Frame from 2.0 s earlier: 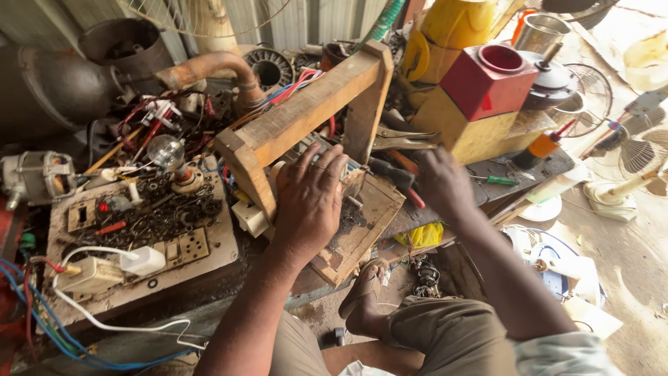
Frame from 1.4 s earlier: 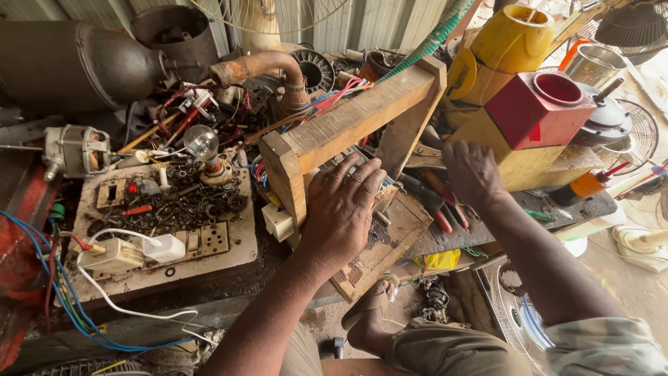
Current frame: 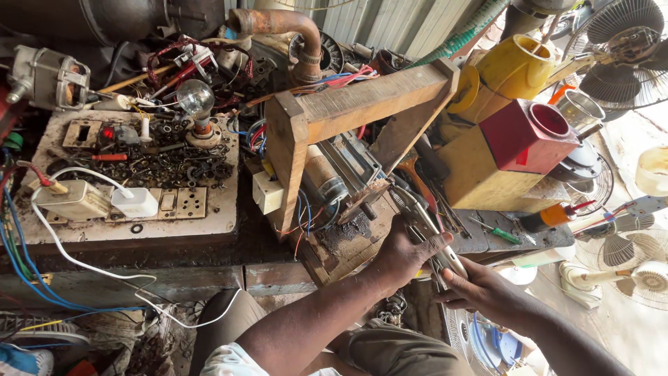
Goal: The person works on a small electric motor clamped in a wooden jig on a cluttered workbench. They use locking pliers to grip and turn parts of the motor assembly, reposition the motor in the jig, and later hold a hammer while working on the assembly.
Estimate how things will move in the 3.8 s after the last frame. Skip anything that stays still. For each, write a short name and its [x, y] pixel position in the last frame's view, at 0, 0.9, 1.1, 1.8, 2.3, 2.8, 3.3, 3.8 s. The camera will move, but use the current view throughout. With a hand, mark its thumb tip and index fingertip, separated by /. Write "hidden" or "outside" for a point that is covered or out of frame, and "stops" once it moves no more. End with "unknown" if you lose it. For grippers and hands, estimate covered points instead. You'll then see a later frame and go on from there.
metal locking pliers: [426, 228] [428, 225] [428, 226] [423, 221] [427, 220] [443, 227] [429, 235] [427, 226]
left hand: [446, 237]/[434, 220] [448, 234]/[431, 220] [447, 234]/[431, 217] [444, 231]/[433, 219] [429, 218]/[429, 219] [417, 214]/[427, 211] [395, 202]/[446, 207] [400, 223]/[414, 224]
right hand: [448, 271]/[434, 266] [438, 275]/[446, 268] [440, 276]/[443, 265] [438, 270]/[447, 258] [444, 266]/[461, 231] [500, 249]/[457, 251] [467, 268]/[446, 264] [442, 274]/[456, 252]

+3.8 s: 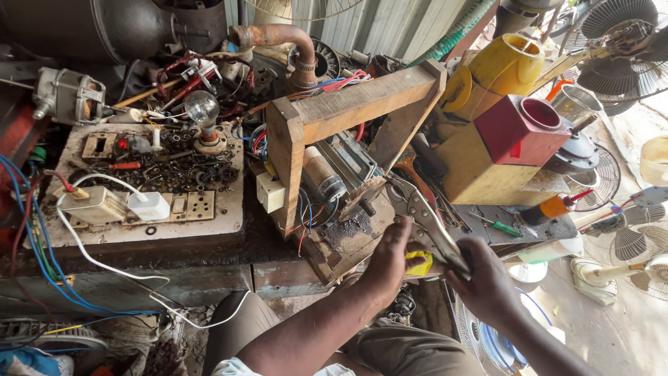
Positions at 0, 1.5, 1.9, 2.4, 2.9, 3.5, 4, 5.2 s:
metal locking pliers: [429, 223] [432, 222] [440, 215] [422, 238] [439, 224] [433, 233] [432, 235] [474, 159]
left hand: [401, 220]/[416, 221] [405, 238]/[419, 237] [432, 236]/[442, 230] [423, 223]/[443, 227] [434, 247]/[434, 244] [439, 245]/[445, 245] [434, 260]/[434, 240] [449, 144]/[421, 158]
right hand: [445, 269]/[458, 247] [451, 268]/[460, 257] [463, 277]/[461, 242] [438, 301]/[460, 261] [467, 283]/[476, 261] [464, 322]/[482, 289] [437, 325]/[448, 284] [426, 341]/[437, 319]

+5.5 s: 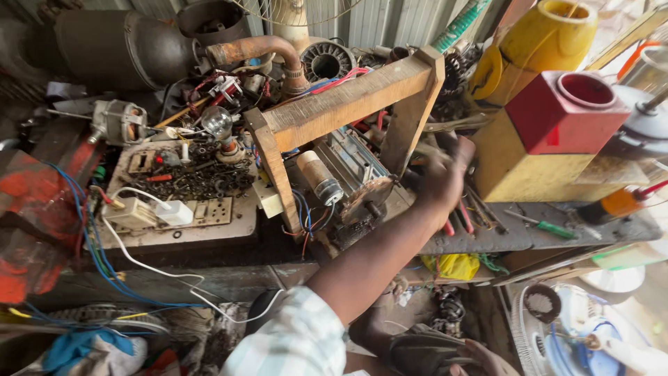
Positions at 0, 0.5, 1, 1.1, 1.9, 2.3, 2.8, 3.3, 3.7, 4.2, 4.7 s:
left hand: [470, 142]/[460, 151] [418, 87]/[406, 47] [377, 109]/[392, 63] [374, 107]/[393, 61] [364, 101]/[375, 64] stops
right hand: [455, 338]/[469, 319] [416, 267]/[422, 257] [395, 183]/[402, 195] [395, 185]/[402, 195] [396, 193]/[404, 190] [396, 195]/[403, 189] [396, 194]/[405, 193] [395, 190]/[402, 193] [397, 190]/[406, 194] [399, 190]/[406, 193] [394, 189]/[400, 189]

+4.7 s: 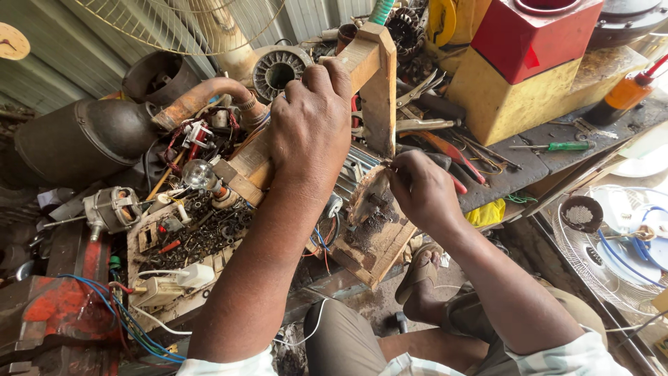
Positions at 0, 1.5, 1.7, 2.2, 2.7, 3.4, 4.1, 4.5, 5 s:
long thin motor bolt: [380, 161] [381, 162] [381, 161] [381, 162] [382, 162] [383, 162] [409, 177] [540, 164] [526, 143]
right hand: [390, 169]/[396, 167] [392, 175]/[393, 169] [390, 177]/[395, 172] [390, 180]/[394, 171] [393, 172]/[399, 170] [391, 179]/[403, 163] [430, 196]/[439, 189] [537, 172]/[540, 164] [534, 151]/[530, 150]

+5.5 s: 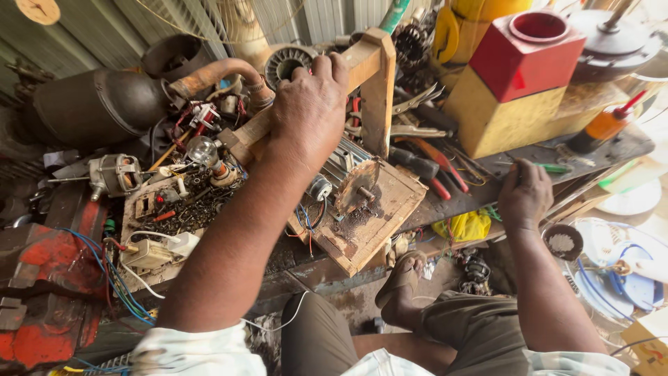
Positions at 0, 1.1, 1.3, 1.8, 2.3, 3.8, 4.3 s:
black-handled hammer: [436, 117] [436, 117] [436, 117] [436, 117] hidden [428, 154] [436, 146]
left hand: [330, 98]/[329, 49] [330, 111]/[304, 79] [333, 109]/[304, 83] [326, 121]/[294, 92] [327, 184]/[303, 128] [341, 160]/[294, 143] [347, 156]/[299, 140]
right hand: [514, 162]/[516, 159] [514, 150]/[524, 142] [513, 151]/[522, 144] [503, 157]/[510, 148] [391, 121]/[375, 111] [453, 146]/[419, 129] [461, 139]/[432, 128]

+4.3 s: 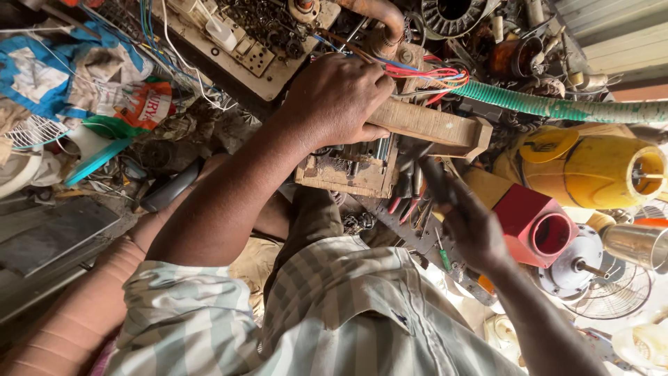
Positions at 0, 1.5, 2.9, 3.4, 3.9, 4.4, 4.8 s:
black-handled hammer: [435, 181] [428, 174] [458, 215] [448, 159] [470, 155] stops
left hand: [382, 138]/[375, 87] [385, 140]/[376, 90] [356, 124]/[344, 79] [340, 122]/[329, 67] [354, 137]/[344, 85] [365, 149]/[360, 95] [368, 151]/[362, 98]
right hand: [441, 208]/[446, 178] [437, 205]/[441, 173] [451, 241]/[462, 222] [411, 186]/[431, 164] [429, 113]/[429, 114] [440, 112]/[444, 119] [429, 106]/[433, 118]

